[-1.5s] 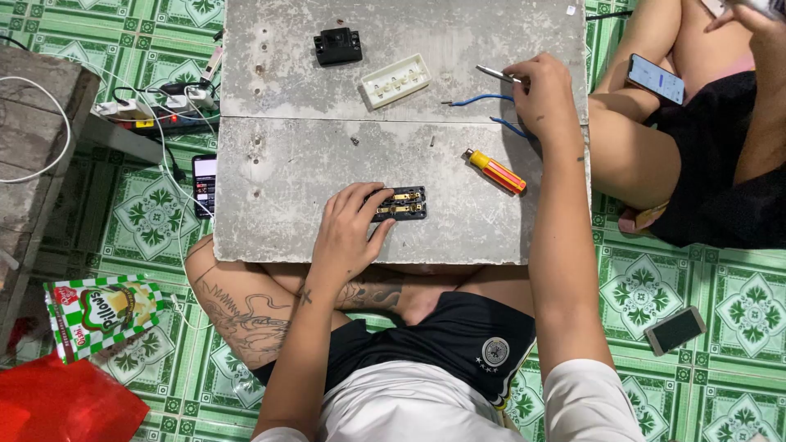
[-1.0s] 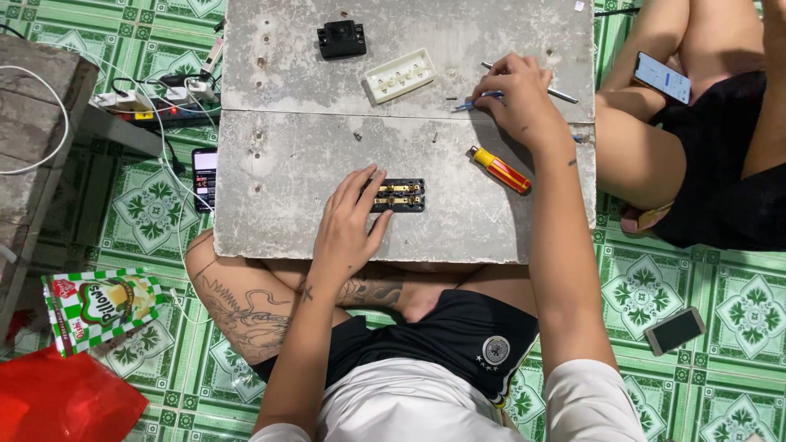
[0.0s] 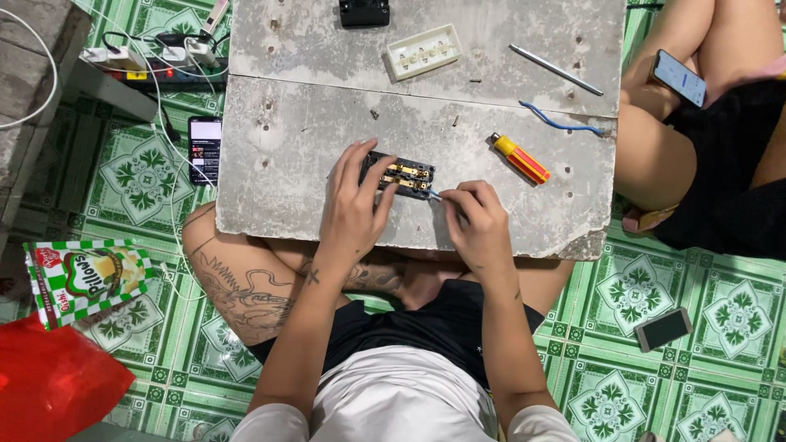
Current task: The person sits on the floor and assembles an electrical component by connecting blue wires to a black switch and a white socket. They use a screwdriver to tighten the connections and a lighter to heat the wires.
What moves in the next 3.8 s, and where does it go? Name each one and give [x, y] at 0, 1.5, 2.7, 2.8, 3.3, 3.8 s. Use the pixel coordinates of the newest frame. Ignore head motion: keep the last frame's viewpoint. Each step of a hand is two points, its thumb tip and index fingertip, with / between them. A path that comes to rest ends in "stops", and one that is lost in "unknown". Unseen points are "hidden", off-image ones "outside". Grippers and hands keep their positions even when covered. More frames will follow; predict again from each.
short blue wire: [459, 205] [459, 213] [491, 240] [491, 241] [484, 250] [469, 246]
left hand: [391, 182]/[394, 158] [415, 195]/[404, 158] [409, 236]/[398, 222] [410, 236]/[399, 222] [415, 252]/[388, 233] [425, 255]/[423, 244]
right hand: [450, 199]/[443, 196] [445, 200]/[442, 196] [521, 243]/[525, 235] [522, 243]/[526, 235] [513, 251]/[519, 243] [490, 247]/[498, 239]

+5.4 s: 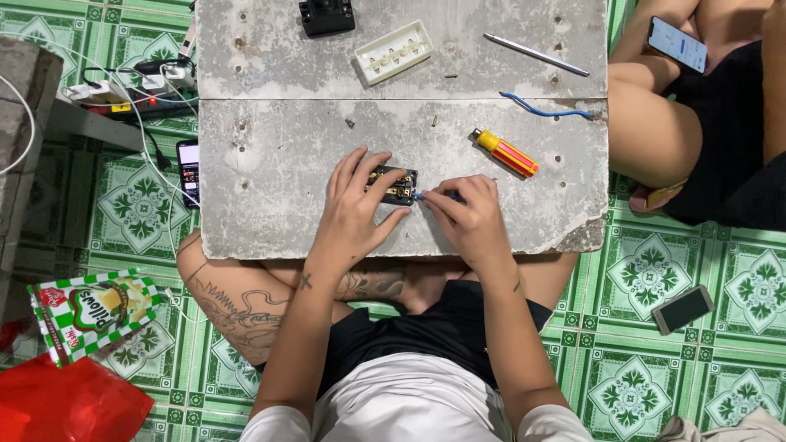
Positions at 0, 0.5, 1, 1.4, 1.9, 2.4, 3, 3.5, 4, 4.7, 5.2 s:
black socket base with brass contacts: [384, 184] [387, 186] [387, 187] [387, 187] [387, 187] [386, 188] [373, 183] [416, 205] [415, 202] [409, 198] [409, 198]
short blue wire: [454, 194] [454, 193] [451, 198] [453, 195] [452, 194] [454, 193] [502, 194] [502, 201] [492, 205] [545, 197] [546, 193]
white socket cover: [393, 52] [393, 52] [393, 52] [393, 52] [393, 52] [393, 52] [393, 52] [393, 52] [393, 52] outside [411, 66]
left hand: [408, 210]/[404, 172] [408, 206]/[406, 173] [408, 207]/[408, 176] [408, 209]/[409, 177] [405, 207]/[403, 190] [403, 203]/[401, 191] [385, 193]/[382, 183] [431, 217]/[428, 206] [412, 195]/[416, 172] [378, 34]/[373, 5] [389, 44]/[376, 7]
right hand: [428, 198]/[425, 197] [428, 198]/[424, 198] [426, 200]/[419, 200] [420, 200]/[418, 201] [421, 198]/[419, 200] [426, 195]/[424, 196] [481, 201]/[473, 196] [489, 199]/[483, 196] [481, 199]/[478, 194] [550, 205]/[556, 212] [545, 206]/[550, 213]

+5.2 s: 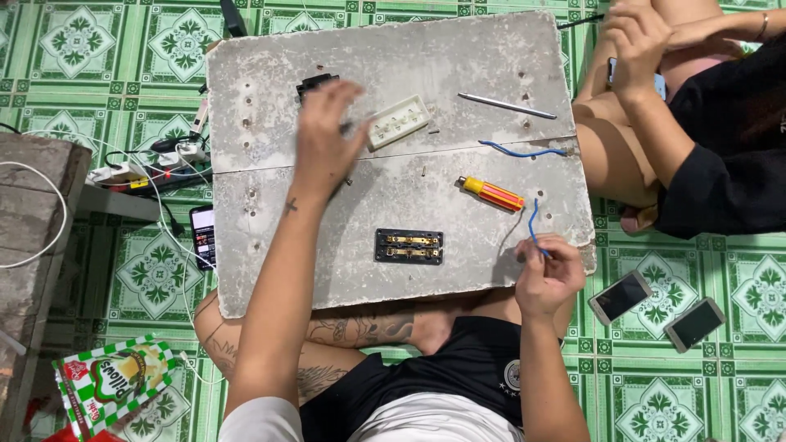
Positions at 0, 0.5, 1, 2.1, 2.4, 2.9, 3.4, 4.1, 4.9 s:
short blue wire: [533, 231] [516, 237] [512, 219] [476, 241] [474, 241] [478, 254] [478, 262] [484, 258] [483, 256]
black switch: [317, 87] [318, 98] [292, 93] [311, 98] [300, 105] stops
left hand: [376, 116]/[362, 89] [314, 101]/[311, 83] [288, 97]/[279, 78] [319, 113]/[299, 77] [303, 112]/[290, 72] [438, 258]/[442, 246] [437, 263]/[437, 257] [437, 266]/[434, 237] [439, 264]/[436, 240]
right hand: [533, 243]/[539, 249] [519, 248]/[519, 248] [495, 247]/[495, 253] [508, 245]/[482, 230] [481, 240]/[478, 233] [489, 253]/[487, 247] [478, 261]/[477, 254] [463, 258]/[460, 254] [458, 256]/[455, 253]

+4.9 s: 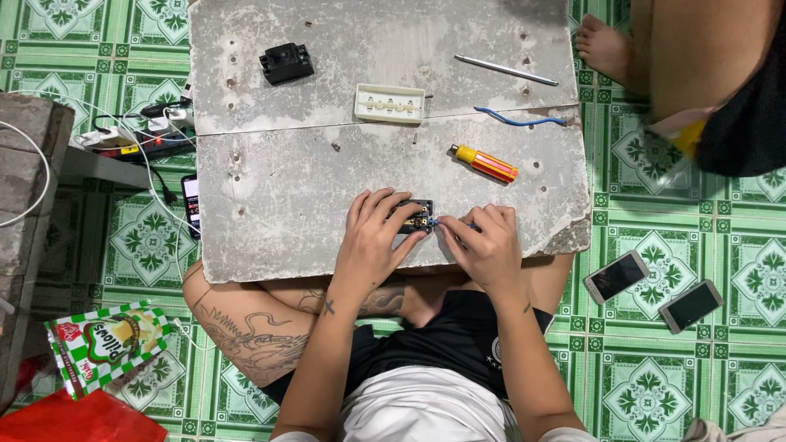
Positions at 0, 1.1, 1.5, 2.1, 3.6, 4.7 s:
black socket base with brass contacts: [400, 216] [399, 216] [398, 216] [398, 217] [373, 214] [372, 209]
short blue wire: [469, 225] [465, 227] [462, 227] [461, 227] [440, 222] [440, 222]
left hand: [425, 233]/[421, 208] [422, 233]/[419, 217] [418, 228]/[416, 221] [419, 227]/[418, 220] [387, 218]/[386, 205] [330, 197]/[332, 187]
right hand: [445, 224]/[442, 221] [436, 225]/[433, 223] [435, 223]/[430, 222] [435, 222]/[435, 222] [473, 186]/[475, 171] [520, 70]/[514, 58]

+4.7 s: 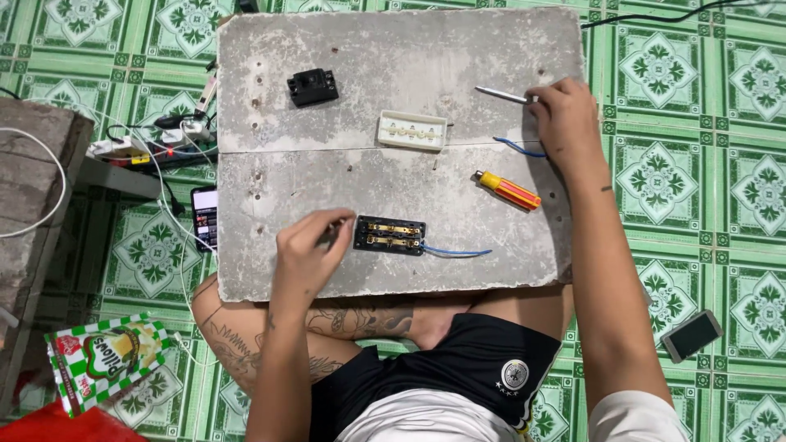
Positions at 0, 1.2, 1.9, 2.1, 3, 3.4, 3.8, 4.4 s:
metal screwdriver shaft: [523, 99] [525, 115] [525, 114] [524, 115] [452, 223] [447, 228] [445, 231] [439, 241]
left hand: [348, 222]/[350, 212] [412, 244]/[418, 236] [418, 243]/[424, 238] [418, 242]/[423, 232] [410, 246]/[409, 240] stops
right hand: [534, 103]/[528, 92] [539, 116]/[529, 112] [538, 116]/[530, 112] [538, 117]/[529, 113] [431, 232]/[437, 222] [426, 233]/[433, 226] [424, 236]/[431, 233] [418, 240]/[428, 239]

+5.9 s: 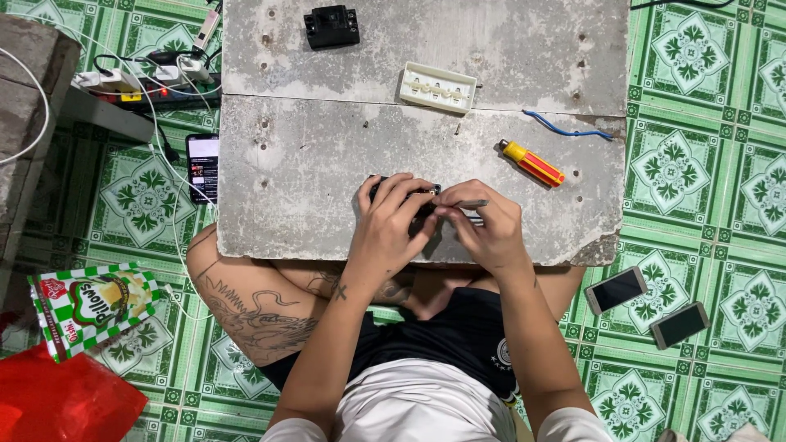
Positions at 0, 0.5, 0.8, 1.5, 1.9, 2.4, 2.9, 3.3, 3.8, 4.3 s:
right hand: [434, 206]/[440, 205] [462, 200]/[442, 177] [456, 200]/[450, 202] [446, 201]/[452, 182] [444, 205]/[448, 196] [443, 200]/[447, 196] [443, 200]/[438, 196] [446, 195]/[435, 184] [438, 195]/[438, 194] [438, 197]/[442, 198]

